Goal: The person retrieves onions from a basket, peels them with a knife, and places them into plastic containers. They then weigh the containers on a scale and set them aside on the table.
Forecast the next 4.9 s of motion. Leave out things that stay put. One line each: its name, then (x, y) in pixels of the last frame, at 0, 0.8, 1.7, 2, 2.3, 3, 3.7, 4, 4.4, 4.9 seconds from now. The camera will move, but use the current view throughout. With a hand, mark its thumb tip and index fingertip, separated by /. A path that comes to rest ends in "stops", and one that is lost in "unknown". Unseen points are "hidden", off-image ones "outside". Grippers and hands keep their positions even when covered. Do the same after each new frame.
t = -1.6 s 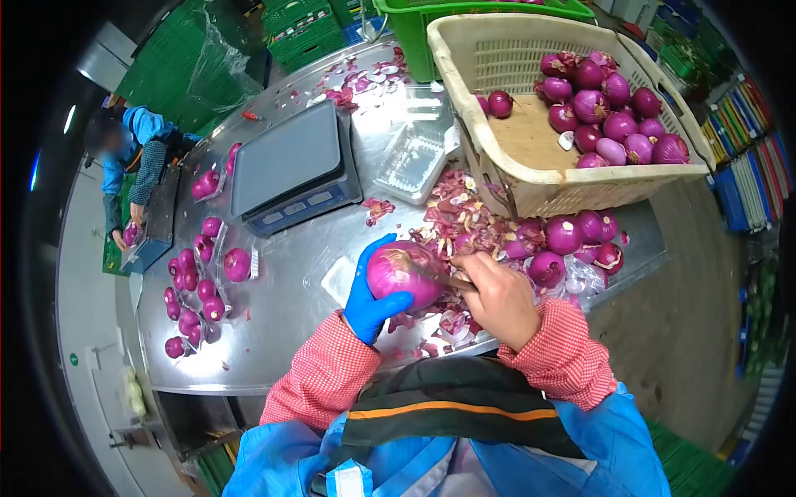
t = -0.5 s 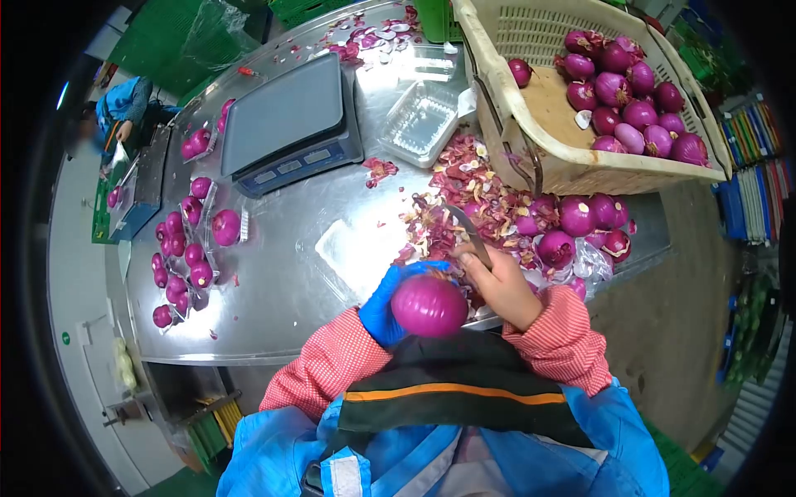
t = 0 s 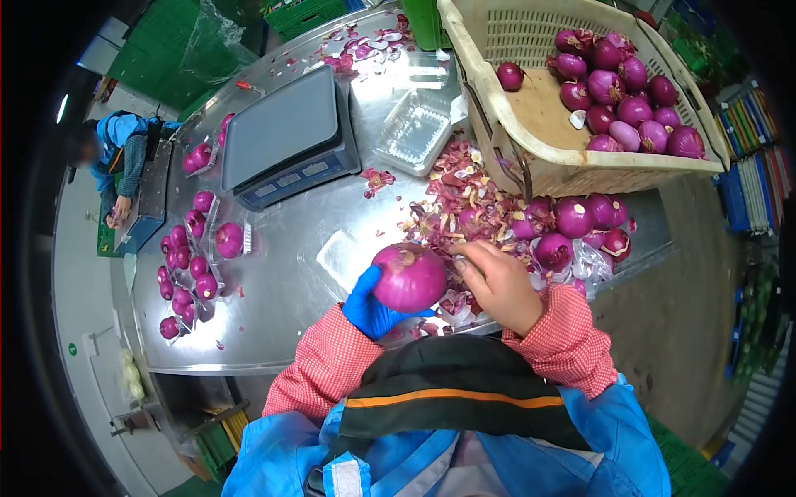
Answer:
large red onion: (409, 277) (406, 283) (344, 202) (286, 124) (291, 121) (291, 121) (289, 124) (348, 273) (337, 271) (337, 271)
curved peeling knife: (453, 258) (464, 239) (458, 246) (442, 278) (430, 283) (388, 321) (405, 302) (405, 311) (453, 306) hidden
left hand: (369, 264)/(414, 251) (363, 273)/(423, 257) (357, 211)/(327, 171) (304, 138)/(277, 102) (271, 104)/(253, 100) (219, 159)/(214, 156) (310, 133)/(287, 104) (358, 298)/(342, 244) (404, 134)/(412, 79) (613, 68)/(627, 48)
right hand: (457, 271)/(454, 253) (481, 260)/(475, 241) (451, 253)/(462, 252) (435, 282)/(444, 279) (423, 293)/(429, 282) (387, 337)/(390, 329) (407, 313)/(410, 305) (406, 322)/(412, 316) (458, 320)/(459, 317) (530, 290)/(521, 288)

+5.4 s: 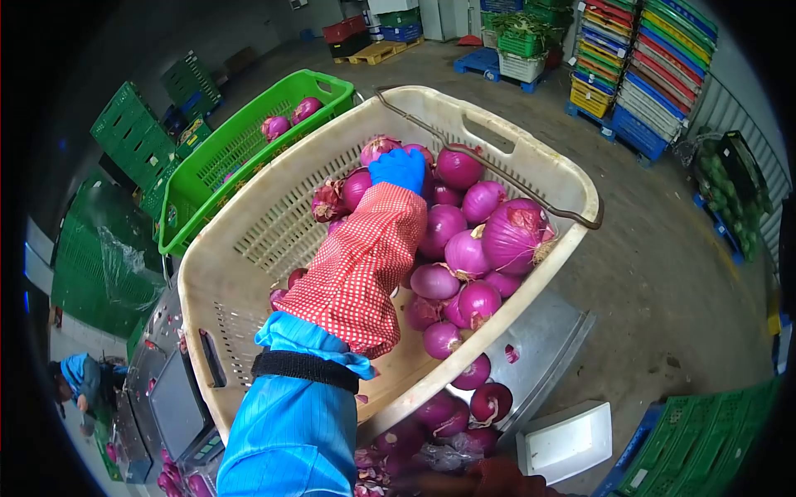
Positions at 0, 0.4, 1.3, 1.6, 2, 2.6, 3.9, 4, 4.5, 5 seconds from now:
large red onion: (199, 486) (199, 486) (199, 486) (199, 486) (199, 486) (199, 486) (199, 486) (199, 486) outside outside
curved peeling knife: hidden hidden outside outside outside outside (285, 490) (289, 490) outside (237, 490)
large red onion: (414, 163) (383, 168) outside outside outside outside outside outside outside outside
left hand: (416, 194)/(409, 156) (405, 181)/(369, 140) outside outside outside outside outside outside outside outside
right hand: outside/(395, 496) outside outside outside outside outside outside/(288, 487) outside/(291, 492) outside outside/(241, 489)

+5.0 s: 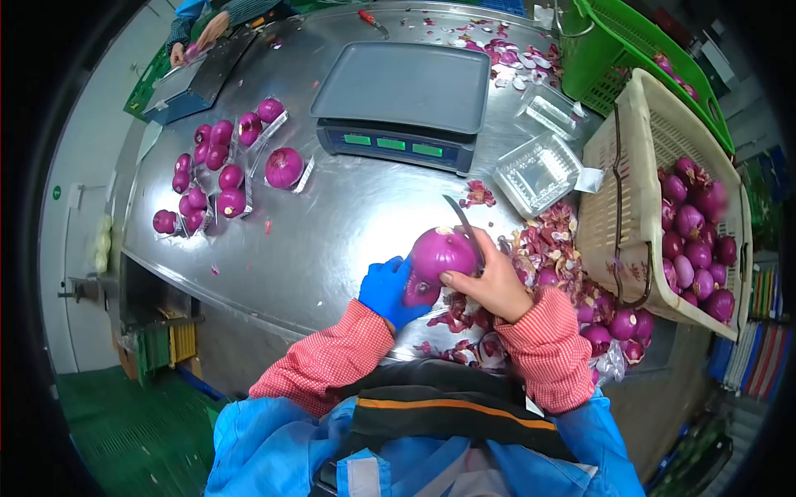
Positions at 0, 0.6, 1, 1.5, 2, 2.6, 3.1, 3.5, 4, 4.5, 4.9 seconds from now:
large red onion: (418, 287) (427, 293) (411, 305) (356, 280) (279, 218) (251, 128) hidden hidden hidden hidden hidden
curved peeling knife: (469, 232) (483, 219) (448, 233) (410, 248) (389, 260) (462, 211) (474, 220) (485, 229) (518, 336) (581, 353) (580, 354)
large red onion: (444, 256) (456, 239) (418, 259) (380, 240) (310, 195) (281, 112) (279, 96) hidden hidden hidden hidden
clear plastic container: (414, 281) (421, 279) (412, 284) (368, 260) (308, 213) (280, 127) (282, 107) hidden hidden hidden hidden
clear plastic container: (537, 175) (537, 175) (537, 175) (537, 175) (537, 175) (537, 175) (541, 168) (482, 211) (444, 292) stops
left hand: (425, 306)/(412, 260) (417, 295)/(440, 287) (393, 316)/(397, 282) (350, 240)/(341, 236) (314, 227)/(325, 199) (282, 138)/(286, 110) (290, 105)/(280, 74) (343, 88)/(349, 49) (704, 242)/(721, 234) (720, 321)/(732, 319) (718, 315)/(725, 315)
right hand: (444, 277)/(461, 232) (457, 249)/(470, 219) (433, 267)/(443, 234) (403, 269)/(412, 262) (389, 278)/(393, 274) (460, 228)/(468, 212) (529, 210)/(536, 203) (512, 238)/(512, 231) (524, 346)/(535, 326) (582, 355)/(591, 343) (580, 363)/(588, 348)

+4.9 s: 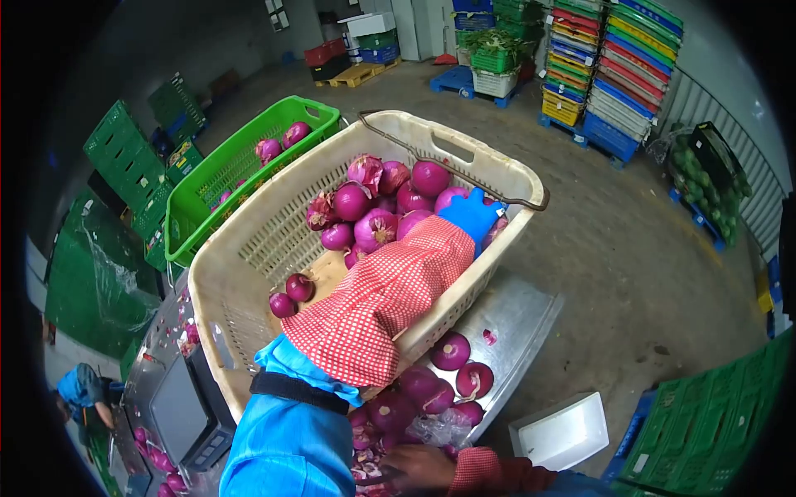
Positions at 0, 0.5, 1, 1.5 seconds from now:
large red onion with dry skin: (490, 226) (481, 219) (452, 221) (270, 399)
left hand: (488, 232)/(499, 212) (496, 242)/(499, 207) (454, 207)/(443, 181) (194, 412)/(251, 372)
right hand: (389, 479)/(383, 463) (398, 480)/(393, 462) (402, 480)/(396, 468) outside/(343, 447)

